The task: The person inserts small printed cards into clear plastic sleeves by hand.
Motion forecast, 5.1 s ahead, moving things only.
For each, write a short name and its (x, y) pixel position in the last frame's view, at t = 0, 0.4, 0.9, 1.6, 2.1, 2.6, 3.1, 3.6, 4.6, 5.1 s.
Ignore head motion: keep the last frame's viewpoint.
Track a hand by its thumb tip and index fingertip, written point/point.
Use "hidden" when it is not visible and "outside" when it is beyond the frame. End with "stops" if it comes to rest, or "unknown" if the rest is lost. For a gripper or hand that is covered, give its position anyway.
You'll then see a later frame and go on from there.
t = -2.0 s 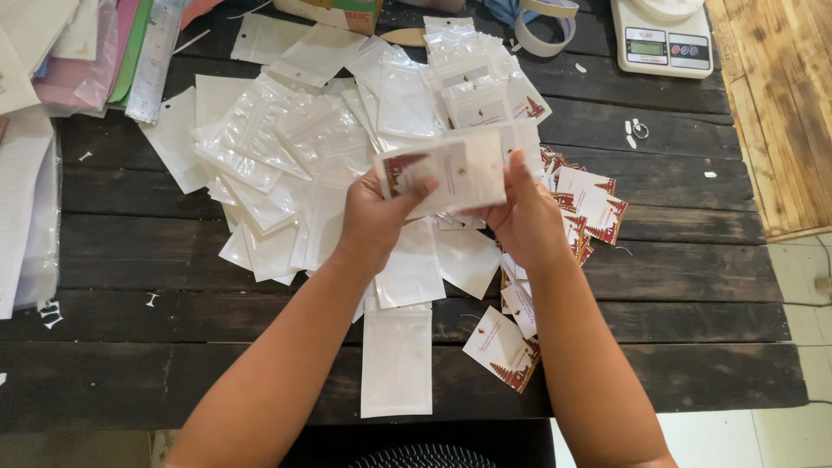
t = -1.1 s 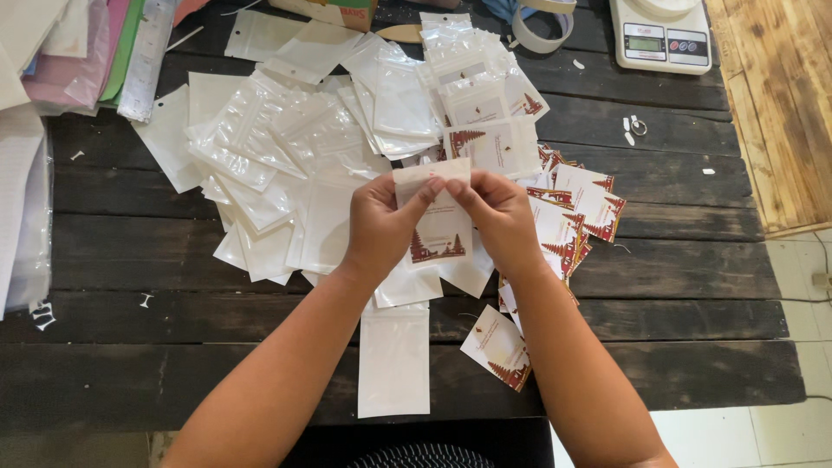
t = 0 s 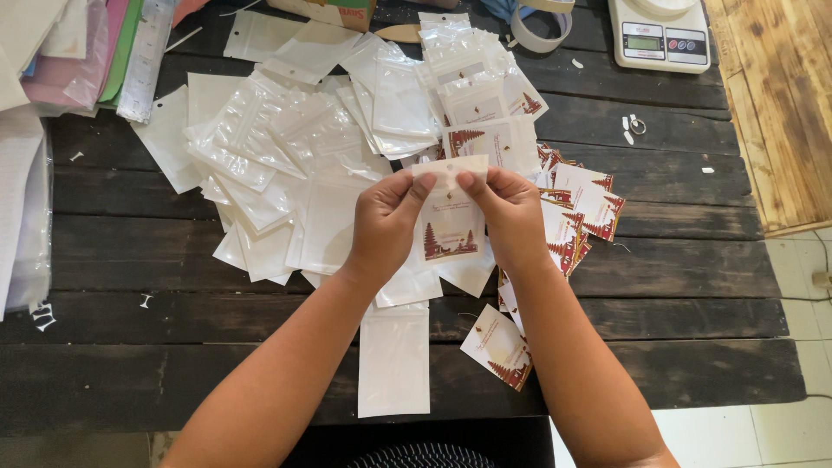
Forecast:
clear plastic sleeve with printed card inside: (450, 211) (445, 209) (443, 206) (441, 204) (444, 197) (444, 209) (467, 135) (474, 121) stops
clear plastic zip sleeve: (411, 279) (411, 279) (411, 279) (411, 279) (411, 279) (411, 279) (411, 279) (411, 279) (431, 230) (450, 198)
left hand: (428, 176)/(440, 179) (420, 172)/(434, 174) (419, 171)/(419, 172) (417, 167)/(411, 171) (414, 168)/(410, 168) (425, 171)/(412, 174) (407, 165)/(389, 150) (427, 218)/(404, 201) (416, 173)/(405, 169) (419, 176)/(420, 170)
right hand: (455, 171)/(457, 178) (469, 164)/(453, 171) (474, 166)/(457, 167) (474, 166)/(473, 171) (487, 163)/(468, 158) (462, 170)/(459, 174) (487, 163)/(502, 139) (486, 171)/(497, 138) (454, 202)/(450, 176) (469, 172)/(472, 167)

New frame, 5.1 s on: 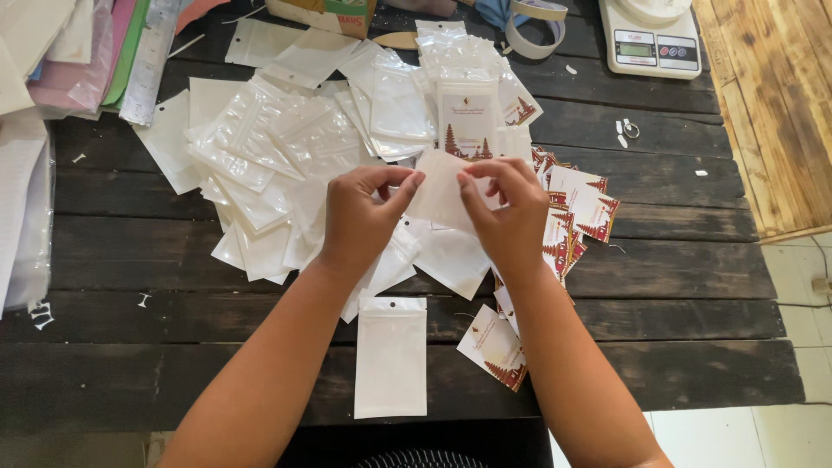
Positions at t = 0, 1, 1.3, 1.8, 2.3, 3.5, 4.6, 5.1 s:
clear plastic zip sleeve: (442, 191) (419, 181) (421, 187) (430, 175) (419, 192) (431, 169) stops
left hand: (416, 177)/(417, 171) (434, 187)/(423, 190) (432, 196)/(424, 199) (456, 214)/(439, 143) (434, 216)/(426, 152) (405, 162)/(407, 154) (417, 172)/(394, 154) (407, 170)/(394, 146)
right hand: (465, 173)/(467, 168) (444, 194)/(442, 179) (448, 187)/(452, 180) (463, 191)/(473, 173) (440, 203)/(446, 191) (475, 169)/(474, 175) (463, 183)/(455, 177) (478, 170)/(466, 155)

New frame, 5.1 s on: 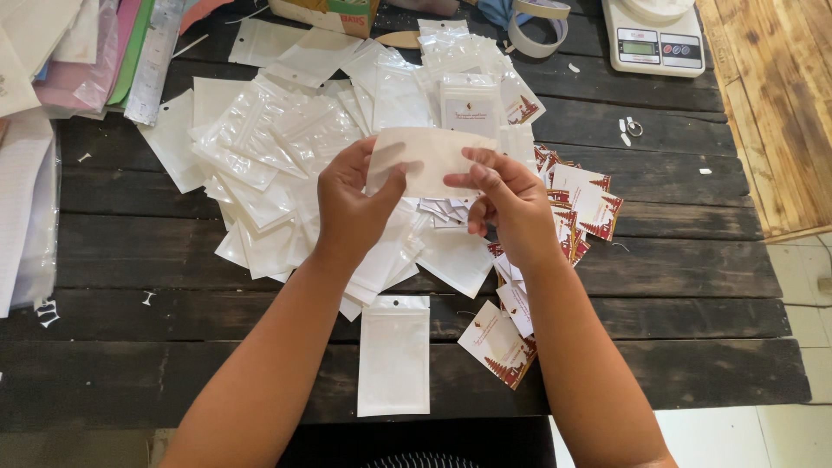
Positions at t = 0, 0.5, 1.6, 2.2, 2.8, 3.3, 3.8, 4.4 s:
clear plastic zip sleeve: (429, 162) (395, 152) (365, 150) (361, 151) (344, 149) stops
small white card with red temple print: hidden hidden (540, 218) (554, 185) (454, 185) (450, 184) stops
left hand: (410, 168)/(397, 145) (459, 228)/(444, 137) (420, 176)/(410, 138) (406, 165)/(409, 141) (379, 150)/(398, 125) (387, 159)/(406, 122) (388, 161)/(406, 122) (398, 165)/(401, 125)
right hand: (481, 168)/(468, 154) (482, 184)/(436, 155) (526, 229)/(541, 191) (537, 188)/(546, 175) (466, 190)/(469, 158) (459, 190)/(462, 160) (453, 190)/(461, 161) (447, 192)/(458, 164)

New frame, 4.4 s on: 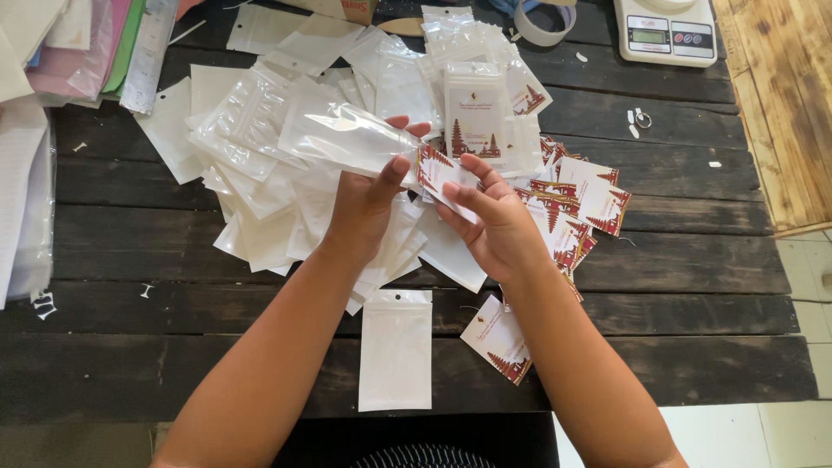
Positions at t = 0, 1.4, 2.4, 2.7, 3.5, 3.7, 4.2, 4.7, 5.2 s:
clear plastic zip sleeve: (348, 135) (349, 132) (359, 134) (362, 135) (370, 116) (377, 115) (358, 121) stops
small white card with red temple print: (450, 182) (443, 193) (442, 186) (438, 182) (437, 182) (438, 181) (429, 183) (426, 181) (421, 181)
left hand: (400, 157)/(403, 115) (357, 147)/(409, 120) (356, 151)/(413, 121) (352, 148)/(416, 119) (398, 151)/(440, 122) (412, 149)/(448, 127) (403, 147)/(432, 125) (353, 144)/(424, 118) (334, 146)/(424, 123)
right hand: (450, 185)/(462, 157) (422, 222)/(439, 173) (425, 198)/(434, 172) (416, 200)/(436, 166) (411, 208)/(454, 147) (413, 206)/(457, 147) (428, 191)/(445, 160) (442, 182)/(446, 161) (433, 187)/(437, 171)

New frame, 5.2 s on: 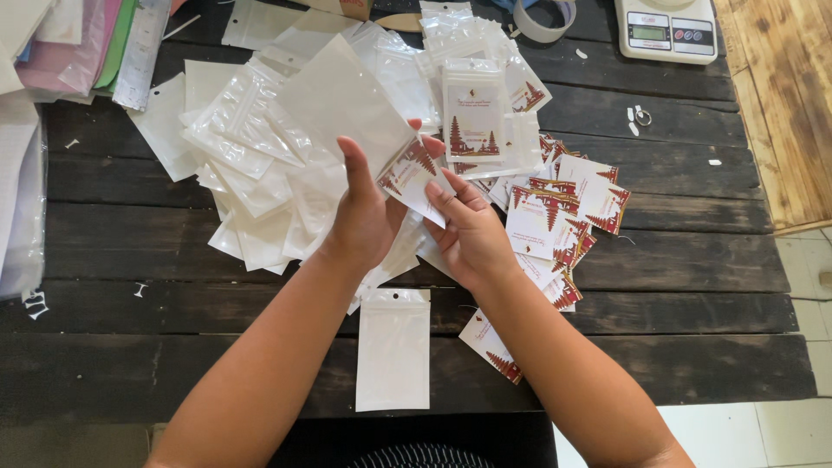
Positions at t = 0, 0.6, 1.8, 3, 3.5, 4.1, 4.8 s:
clear plastic zip sleeve: (355, 114) (365, 123) (402, 138) (415, 146) (420, 149) (409, 146) (420, 154)
small white card with red temple print: (419, 179) (424, 179) (444, 158) (457, 162) (448, 161) (431, 153) (434, 159)
left hand: (330, 144)/(422, 120) (377, 150)/(439, 133) (420, 148)/(411, 138) (425, 156)/(421, 148) (430, 163)/(420, 146) (423, 154)/(412, 142) (434, 164)/(422, 144)
right hand: (431, 185)/(435, 168) (431, 181)/(439, 158) (458, 161)/(453, 153) (456, 164)/(462, 149) (461, 167)/(459, 158) (461, 168)/(466, 166) (462, 171)/(465, 164)

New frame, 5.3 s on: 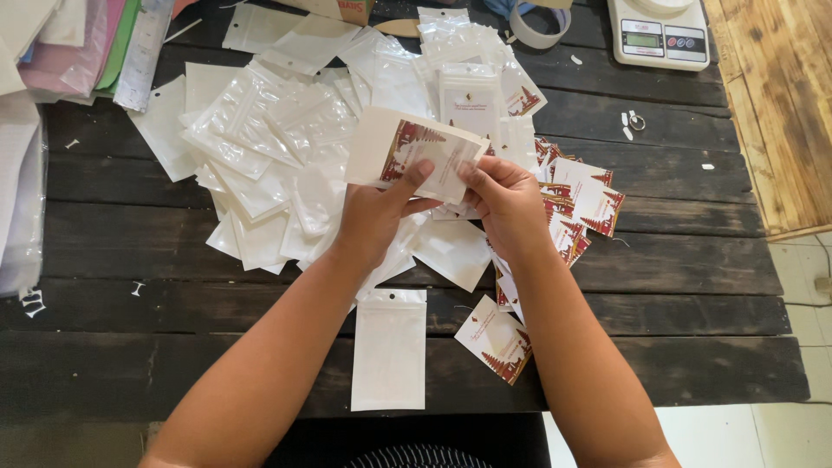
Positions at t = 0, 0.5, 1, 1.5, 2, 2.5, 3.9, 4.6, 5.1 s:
clear plastic zip sleeve: (417, 155) (427, 148) (438, 159) (448, 169) (448, 169) (449, 171) (433, 197) stops
small white card with red temple print: (426, 159) (435, 150) (441, 159) (440, 167) (434, 167) (437, 169) (434, 211) stops
left hand: (430, 163)/(414, 148) (405, 146)/(402, 147) (418, 153)/(416, 158) (430, 165)/(427, 171) (433, 170)/(429, 172) (432, 173)/(430, 175) (428, 170)/(427, 178) (420, 165)/(427, 171) (417, 157)/(425, 158)
right hand: (458, 166)/(457, 162) (469, 163)/(472, 164) (467, 164)/(465, 159) (460, 171)/(464, 159) (452, 172)/(456, 157) (453, 168)/(460, 156) (441, 166)/(440, 167) (444, 164)/(439, 167) (462, 153)/(444, 157)

